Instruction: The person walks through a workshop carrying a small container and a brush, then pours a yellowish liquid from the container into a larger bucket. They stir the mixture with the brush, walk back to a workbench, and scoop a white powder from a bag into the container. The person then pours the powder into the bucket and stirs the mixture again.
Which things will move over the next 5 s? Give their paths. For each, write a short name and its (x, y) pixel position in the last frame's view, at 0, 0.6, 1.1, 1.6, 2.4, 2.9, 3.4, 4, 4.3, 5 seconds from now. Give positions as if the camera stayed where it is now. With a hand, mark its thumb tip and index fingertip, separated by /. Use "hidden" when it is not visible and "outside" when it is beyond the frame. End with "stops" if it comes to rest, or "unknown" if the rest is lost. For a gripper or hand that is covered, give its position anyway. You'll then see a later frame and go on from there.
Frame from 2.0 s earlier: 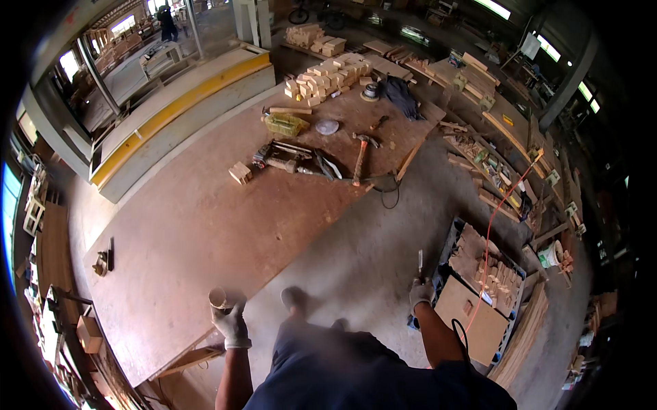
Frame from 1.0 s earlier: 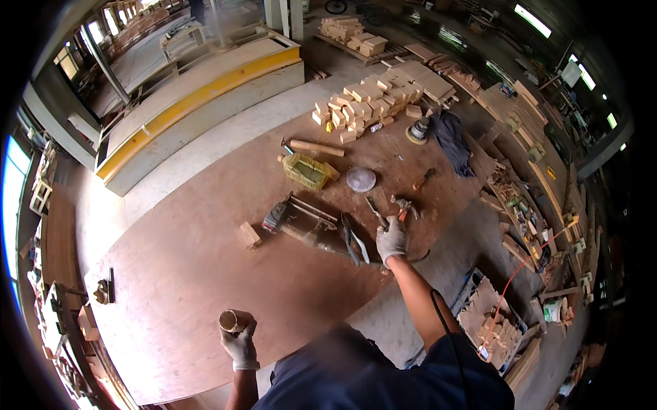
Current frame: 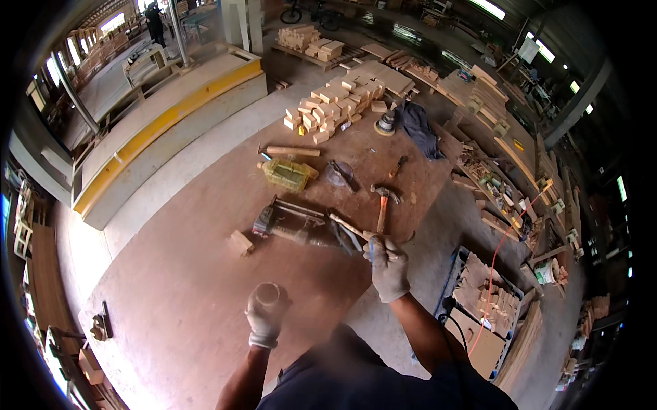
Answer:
small glue-crusted cup: (268, 296) (322, 314) (387, 333) (408, 348) (410, 383) outside outside outside outside hidden
thin wooden glue stick (brush): (357, 232) (415, 320) (467, 361) (433, 379) outside outside outside hidden hidden hidden
left hand: (288, 302)/(268, 289) (336, 326)/(321, 301) (391, 343)/(390, 315) (406, 350)/(417, 330) (406, 380)/(427, 370) outside outside outside outside unknown
right hand: (374, 241)/(366, 234) (453, 320)/(439, 319) (497, 362)/(483, 360) (427, 387)/(435, 386) outside outside outside unknown

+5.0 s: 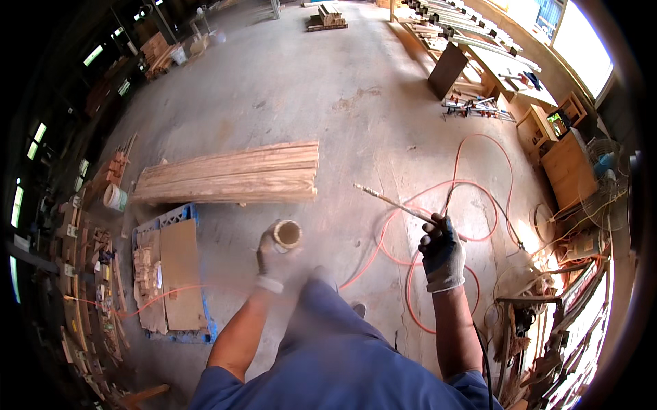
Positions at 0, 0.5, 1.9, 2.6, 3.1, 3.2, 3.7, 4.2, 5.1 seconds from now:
small glue-crusted cup: (287, 235) (337, 140) (295, 86) (257, 98) (272, 104) (257, 110) (171, 108) (194, 117) (149, 99)
thin wooden glue stick (brush): (400, 206) (374, 124) hidden hidden hidden hidden hidden hidden hidden
left hand: (301, 247)/(285, 226) (339, 149)/(329, 124) (304, 85)/(292, 86) (261, 94)/(255, 98) (272, 98)/(274, 105) (258, 105)/(260, 109) (176, 105)/(175, 110) (196, 114)/(195, 116) (153, 94)/(149, 100)
right hand: (448, 218)/(435, 215) (389, 121)/(384, 121) (405, 88)/(407, 91) (334, 60)/(336, 62) (274, 49)/(275, 50) (274, 50)/(274, 51) (255, 51)/(255, 52) (219, 52)/(219, 53) (202, 61)/(203, 62)

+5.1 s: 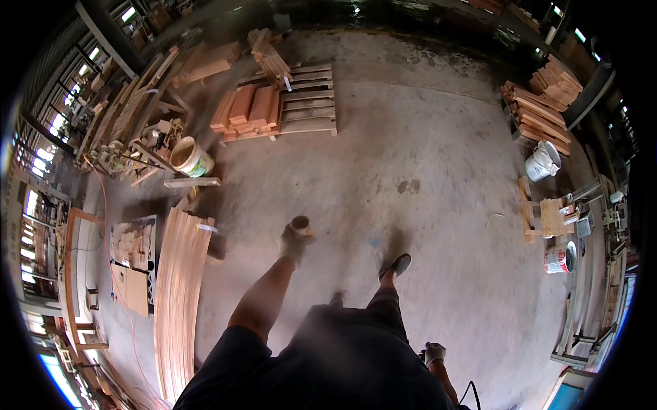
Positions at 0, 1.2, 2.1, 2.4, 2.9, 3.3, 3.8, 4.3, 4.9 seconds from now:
small glue-crusted cup: (301, 225) (371, 92) (419, 67) (470, 68) (534, 94) (551, 111) (555, 118) (535, 124) (530, 121)
thin wooden glue stick (brush): hidden hidden hidden (528, 98) (555, 121) (560, 135) (557, 137) (548, 164) (512, 148)
left hand: (312, 236)/(301, 225) (367, 99)/(368, 99) (417, 70)/(417, 70) (466, 74)/(467, 71) (530, 100)/(531, 98) (545, 116)/(549, 114) (548, 121)/(554, 121) (530, 126)/(531, 125) (525, 123)/(526, 122)
right hand: (427, 343)/(425, 344) (482, 201)/(482, 203) (510, 124)/(507, 127) (534, 100)/(529, 102) (558, 123)/(554, 124) (564, 138)/(560, 140) (560, 139)/(557, 141) (549, 161)/(546, 163) (509, 137)/(510, 139)

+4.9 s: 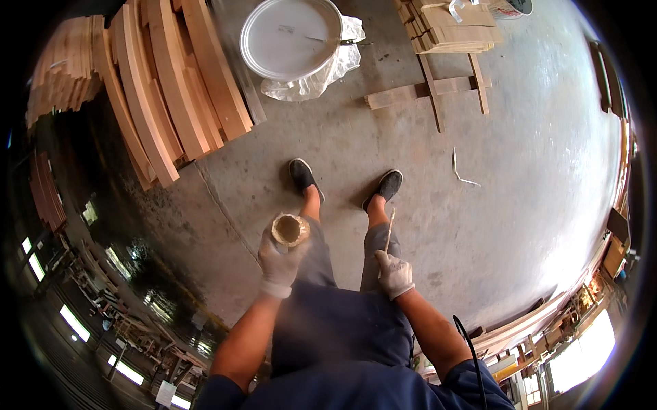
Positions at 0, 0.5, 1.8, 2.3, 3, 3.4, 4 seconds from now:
small glue-crusted cup: (288, 231) (276, 227) (239, 216) (356, 123) (378, 99) stops
thin wooden glue stick (brush): (388, 240) (363, 246) (298, 259) (433, 90) (417, 100) (436, 95) (470, 94)
left hand: (307, 241)/(285, 220) (294, 239)/(275, 220) (265, 222)/(233, 200) (359, 135)/(354, 112) (382, 109)/(375, 86) (351, 113)/(352, 95) (331, 143)/(331, 124)
right hand: (378, 266)/(377, 260) (358, 279)/(357, 271) (304, 297)/(298, 284) (444, 99)/(435, 92) (430, 92)/(419, 98) (444, 95)/(436, 97) (452, 102)/(458, 94)

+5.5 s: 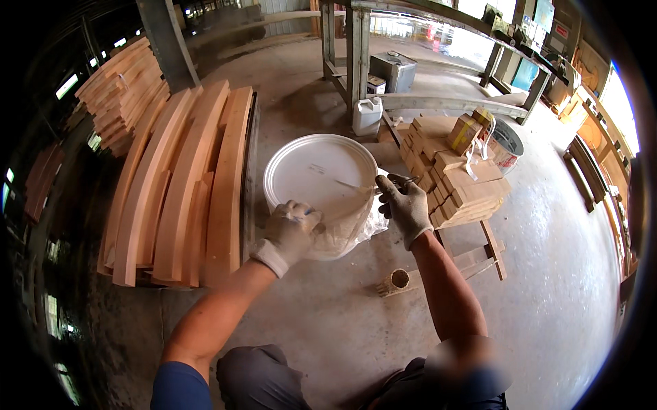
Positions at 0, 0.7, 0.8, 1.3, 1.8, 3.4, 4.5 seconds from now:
round white bucket lid: (320, 178) (249, 131) (205, 129) (171, 226) stops
translucent plastic bag: (344, 232) (344, 232) (344, 232) (344, 232) (332, 211) (334, 214) (326, 209)
long metal ladle: (381, 188) (374, 192) (381, 191) (380, 191) (382, 191) (371, 198) (357, 194)
left hand: (318, 229)/(318, 215) (218, 152)/(214, 144) (178, 159)/(176, 155) (140, 241)/(145, 242) (343, 249)/(333, 228) (316, 177)/(316, 180) (278, 160)/(274, 143)
right hand: (379, 180)/(382, 182) (382, 182)/(380, 184) (386, 181)/(383, 183) (385, 182)/(383, 185) (387, 180)/(384, 185) (343, 255)/(346, 267) (363, 192)/(364, 189)

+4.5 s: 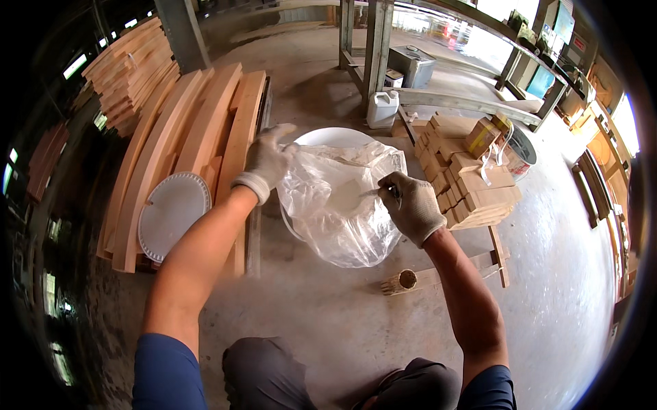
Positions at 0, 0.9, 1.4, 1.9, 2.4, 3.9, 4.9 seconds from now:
translucent plastic bag: (341, 203) (341, 212) (323, 199) (327, 186) (349, 196) (331, 209) (326, 179)
long metal ladle: (376, 192) (402, 191) (407, 192) (406, 195) (417, 202) (402, 202) (383, 187)
left hand: (294, 148)/(291, 130) (304, 182)/(296, 160) (292, 112)/(291, 115) (322, 102)/(308, 109) (327, 117)/(316, 119) (290, 183)/(269, 170) (282, 105)/(286, 104)
right hand: (383, 190)/(384, 187) (420, 199)/(419, 190) (422, 200)/(418, 191) (433, 209)/(425, 199) (441, 213)/(434, 204) (434, 245)/(427, 225) (412, 225)/(403, 198)

